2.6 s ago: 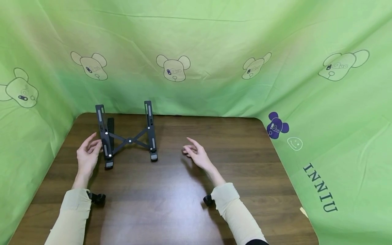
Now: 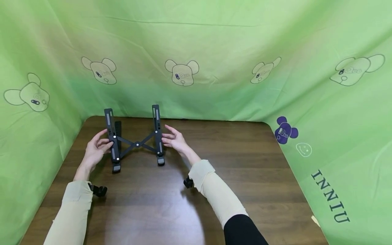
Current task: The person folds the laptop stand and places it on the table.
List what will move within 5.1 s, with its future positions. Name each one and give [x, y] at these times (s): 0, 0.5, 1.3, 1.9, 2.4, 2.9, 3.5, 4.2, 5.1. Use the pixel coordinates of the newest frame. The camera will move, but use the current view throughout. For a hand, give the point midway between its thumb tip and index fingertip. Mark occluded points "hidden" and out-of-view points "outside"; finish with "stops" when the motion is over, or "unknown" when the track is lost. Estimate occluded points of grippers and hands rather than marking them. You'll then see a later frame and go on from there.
left hand: [120, 136] [120, 135] [121, 133] [121, 132] [122, 131] [123, 132] [126, 132] [126, 132] [130, 133]
right hand: [174, 132] [174, 129] [170, 126] [169, 127] [168, 127] [170, 127] [172, 128] [173, 129] [176, 130]

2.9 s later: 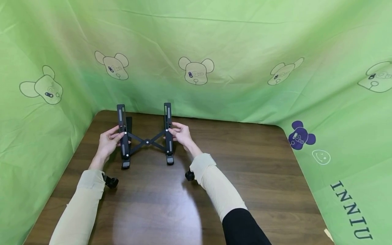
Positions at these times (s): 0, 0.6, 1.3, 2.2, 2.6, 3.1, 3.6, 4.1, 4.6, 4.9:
black folding laptop stand: [148, 142] [149, 143] [150, 144] [153, 145] [155, 145] [158, 145] [160, 146] [164, 146] [167, 147] [168, 147]
left hand: [133, 129] [135, 129] [136, 129] [139, 130] [141, 130] [144, 131] [147, 131] [151, 130] [154, 131] [156, 131]
right hand: [180, 126] [182, 127] [183, 128] [186, 129] [188, 130] [191, 131] [194, 132] [197, 132] [201, 133] [203, 134]

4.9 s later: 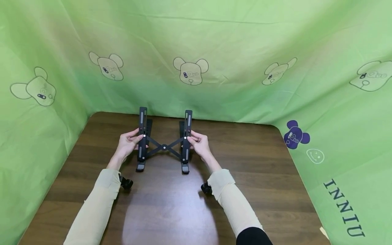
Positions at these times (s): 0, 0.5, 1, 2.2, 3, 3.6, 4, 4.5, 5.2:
black folding laptop stand: [164, 148] [168, 148] [173, 149] [179, 150] [183, 151] stops
left hand: [152, 132] [157, 132] [161, 132] [168, 132] [172, 133] stops
right hand: [199, 134] [203, 135] [207, 136] [214, 138] [219, 140] stops

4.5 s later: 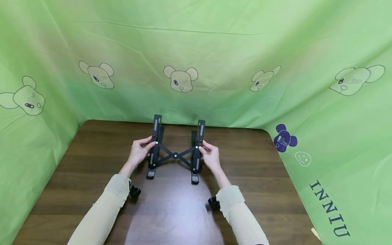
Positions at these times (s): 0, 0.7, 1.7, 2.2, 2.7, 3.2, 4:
left hand: [165, 139] [165, 139] [166, 139] [167, 140] [169, 140] stops

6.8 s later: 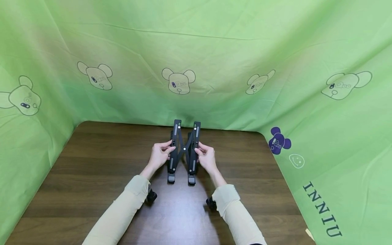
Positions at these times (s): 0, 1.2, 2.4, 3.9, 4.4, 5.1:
left hand: [184, 144] [185, 143] [190, 144] [187, 143] [184, 163] [185, 162]
right hand: [206, 145] [202, 145] [200, 145] [196, 143] [206, 133] [201, 130]

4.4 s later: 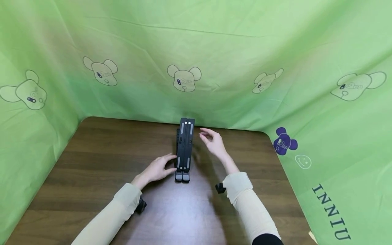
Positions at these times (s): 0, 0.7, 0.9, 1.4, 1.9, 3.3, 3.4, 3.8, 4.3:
right hand: [211, 132] [205, 129] [204, 127] [203, 127] [204, 127] [209, 130] [209, 130] [211, 131] [212, 133]

